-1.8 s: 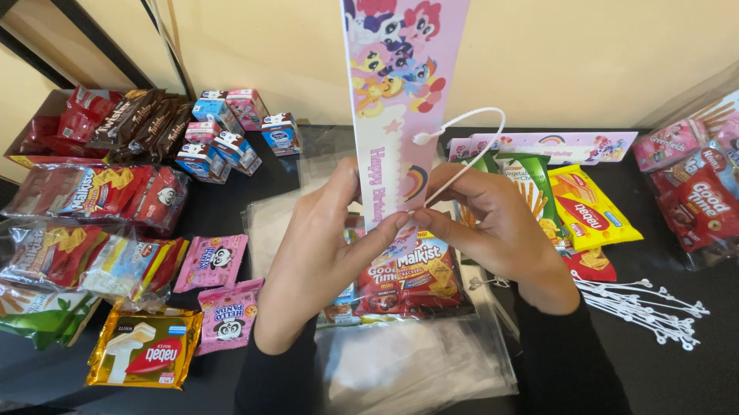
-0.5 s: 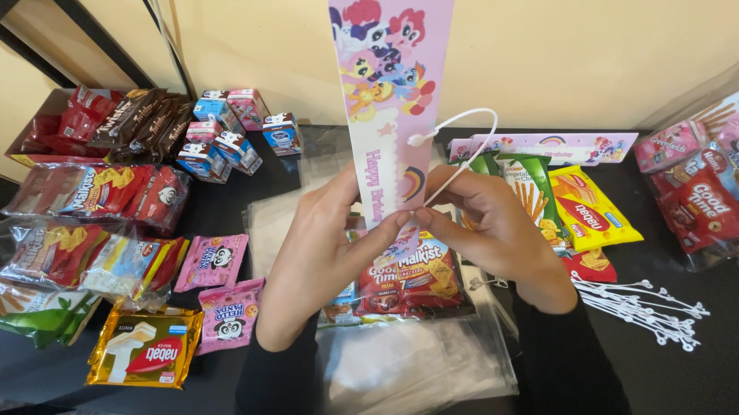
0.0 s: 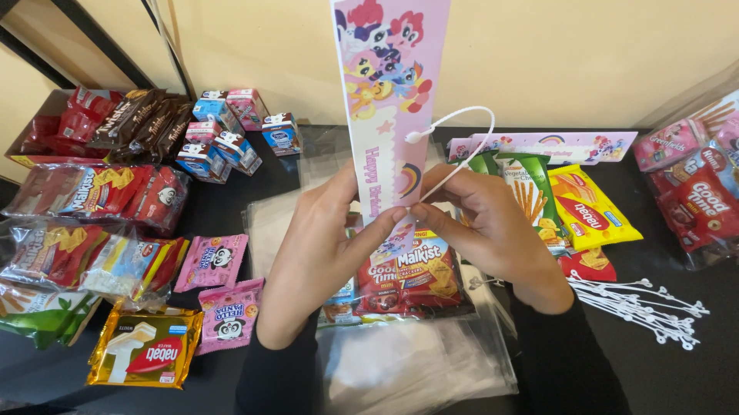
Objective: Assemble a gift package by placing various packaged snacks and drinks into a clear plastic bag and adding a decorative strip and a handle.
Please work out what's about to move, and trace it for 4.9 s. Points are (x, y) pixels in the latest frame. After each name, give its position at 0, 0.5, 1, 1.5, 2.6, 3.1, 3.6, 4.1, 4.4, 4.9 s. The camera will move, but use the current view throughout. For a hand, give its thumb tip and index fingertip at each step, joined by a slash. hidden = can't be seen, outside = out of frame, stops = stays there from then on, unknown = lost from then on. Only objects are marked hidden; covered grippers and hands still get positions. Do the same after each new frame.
pink pony birthday strip with white handle: (387, 150) (389, 150) (373, 144) (350, 138) (386, 164) (401, 172) (483, 180) (545, 204) (541, 206) (517, 203)
left hand: (400, 208)/(397, 172) (400, 209)/(397, 174) (394, 198)/(399, 183) (380, 187)/(385, 175) (388, 213)/(392, 195) (391, 217)/(395, 206) (386, 218)/(393, 186) (313, 184)/(319, 162) (267, 163)/(271, 148) (294, 155)/(285, 151)
right hand: (414, 210)/(406, 202) (413, 209)/(406, 202) (440, 186)/(430, 188) (432, 189)/(460, 114) (466, 156)/(459, 146) (478, 152)/(474, 151) (552, 134)/(548, 137) (587, 149)/(579, 155) (585, 159)/(576, 162) (501, 148)/(498, 140)

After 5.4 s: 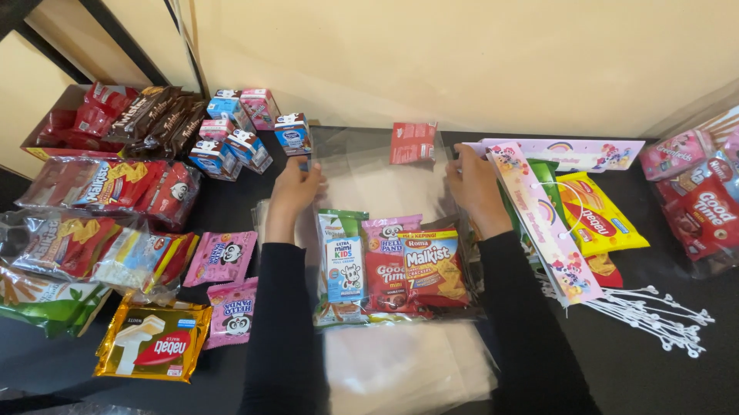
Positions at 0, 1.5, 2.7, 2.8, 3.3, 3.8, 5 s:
clear plastic bag filled with snacks: (390, 242) (392, 234) (362, 229) (357, 229) (358, 224) hidden (325, 217)
left hand: (319, 165)/(308, 162) (282, 139)/(294, 130) (274, 134)/(281, 143) (267, 127)/(272, 137) (249, 140)/(266, 145) (246, 141)/(267, 150) (221, 138)/(252, 147)
right hand: (451, 168)/(456, 147) (506, 134)/(506, 121) (528, 111)/(522, 124) (530, 114)/(523, 125) (543, 131)/(538, 142) (531, 106)/(525, 115) (554, 97)/(539, 110)

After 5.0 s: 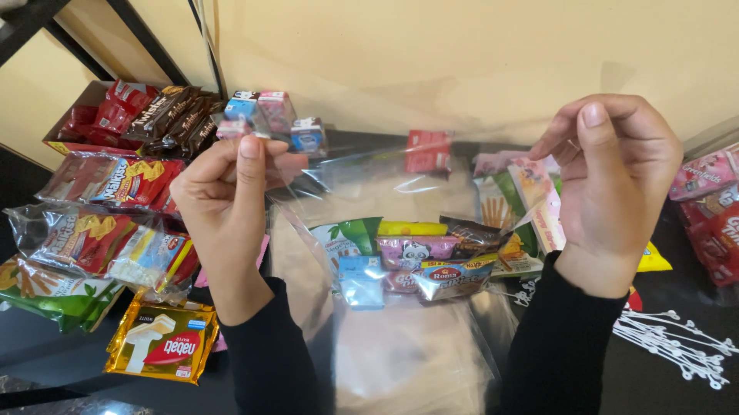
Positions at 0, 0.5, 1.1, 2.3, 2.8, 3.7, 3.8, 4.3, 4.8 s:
left hand: (255, 138)/(282, 148) (244, 137)/(268, 143) (245, 136)/(267, 136) (242, 139)/(218, 138) (247, 143)/(236, 142) (250, 148)/(241, 133) (254, 148)/(242, 133) (250, 160)/(236, 140) (238, 149)/(242, 155)
right hand: (587, 110)/(570, 121) (586, 111)/(573, 110) (589, 111)/(577, 111) (596, 110)/(628, 107) (604, 109)/(637, 108) (586, 121)/(602, 115) (585, 118)/(600, 116) (587, 113)/(594, 117) (590, 112)/(593, 114)

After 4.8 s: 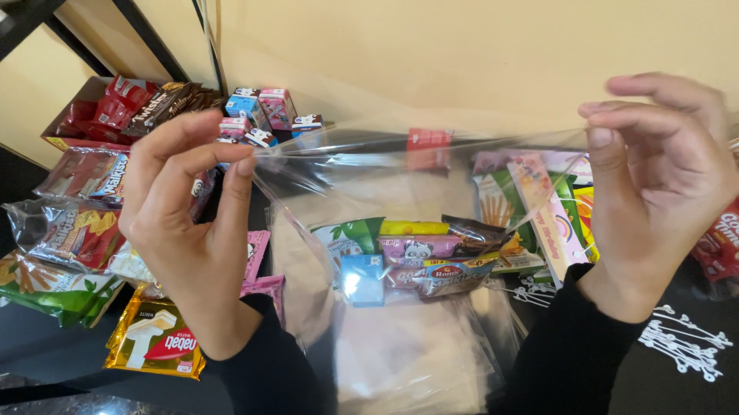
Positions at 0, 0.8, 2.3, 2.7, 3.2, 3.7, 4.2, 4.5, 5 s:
left hand: (240, 146)/(244, 151) (246, 149)/(248, 148) (245, 143)/(231, 143) (242, 144)/(232, 139) (244, 145)/(236, 140) (246, 142)/(238, 142) (251, 156)/(248, 135) (257, 158)/(246, 129) (249, 153)/(244, 129)
right hand: (594, 112)/(597, 114) (594, 116)/(605, 119) (604, 116)/(616, 119) (607, 121)/(624, 121) (606, 114)/(600, 123) (608, 119)/(590, 125) (574, 143)/(584, 118) stops

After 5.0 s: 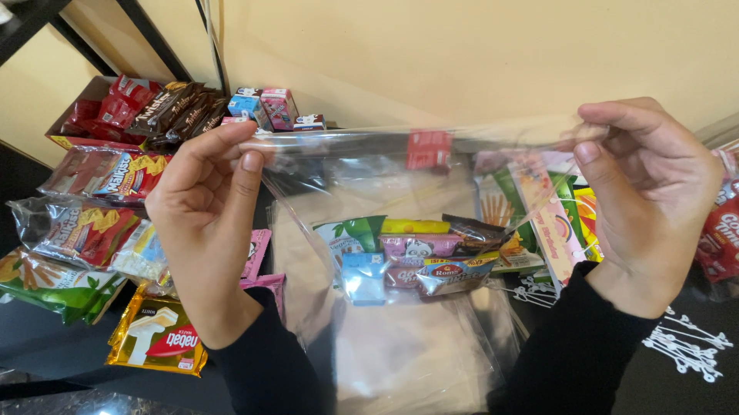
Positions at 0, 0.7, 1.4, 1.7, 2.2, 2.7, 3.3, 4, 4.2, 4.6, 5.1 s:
left hand: (251, 151)/(246, 128) (249, 146)/(231, 136) (250, 149)/(244, 150) (249, 151)/(261, 147) (277, 168)/(265, 137) (274, 162)/(263, 137) (278, 161)/(271, 147) (278, 162)/(277, 162) (280, 164)/(280, 169) (278, 162)/(283, 164) (271, 160)/(270, 150)
right hand: (572, 140)/(585, 113) (573, 137)/(586, 113) (574, 138)/(587, 115) (574, 139)/(586, 114) (570, 148)/(584, 109) (569, 143)/(579, 108) (569, 135)/(571, 114) (572, 131)/(565, 128) (574, 130)/(563, 127) (569, 135)/(558, 136) (565, 138)/(583, 124)

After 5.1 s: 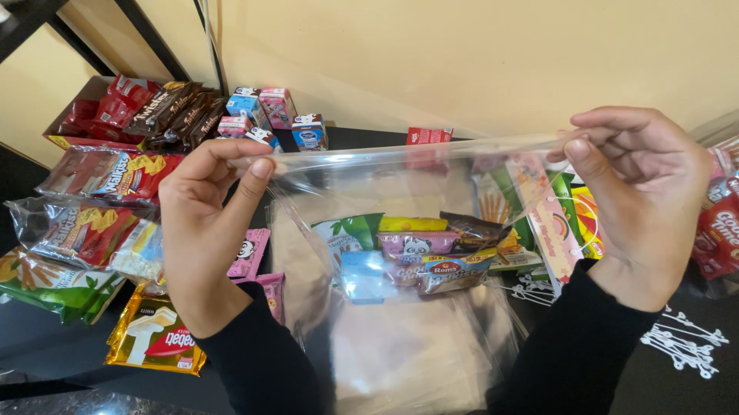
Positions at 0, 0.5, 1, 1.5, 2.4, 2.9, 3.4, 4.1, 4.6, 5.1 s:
left hand: (268, 160)/(267, 150) (267, 159)/(266, 162) (264, 162)/(264, 161) (264, 160)/(264, 159) (265, 157)/(246, 144) (265, 147)/(248, 151) (260, 147)/(248, 149) (270, 158)/(240, 159) (273, 162)/(272, 147) (283, 170)/(275, 149)
right hand: (562, 138)/(579, 123) (564, 132)/(570, 133) (563, 134)/(566, 137) (563, 130)/(568, 133) (564, 133)/(582, 131) (563, 129)/(552, 141) (557, 138)/(544, 129) (546, 146)/(542, 123) (545, 144)/(543, 122) (539, 149)/(542, 126)

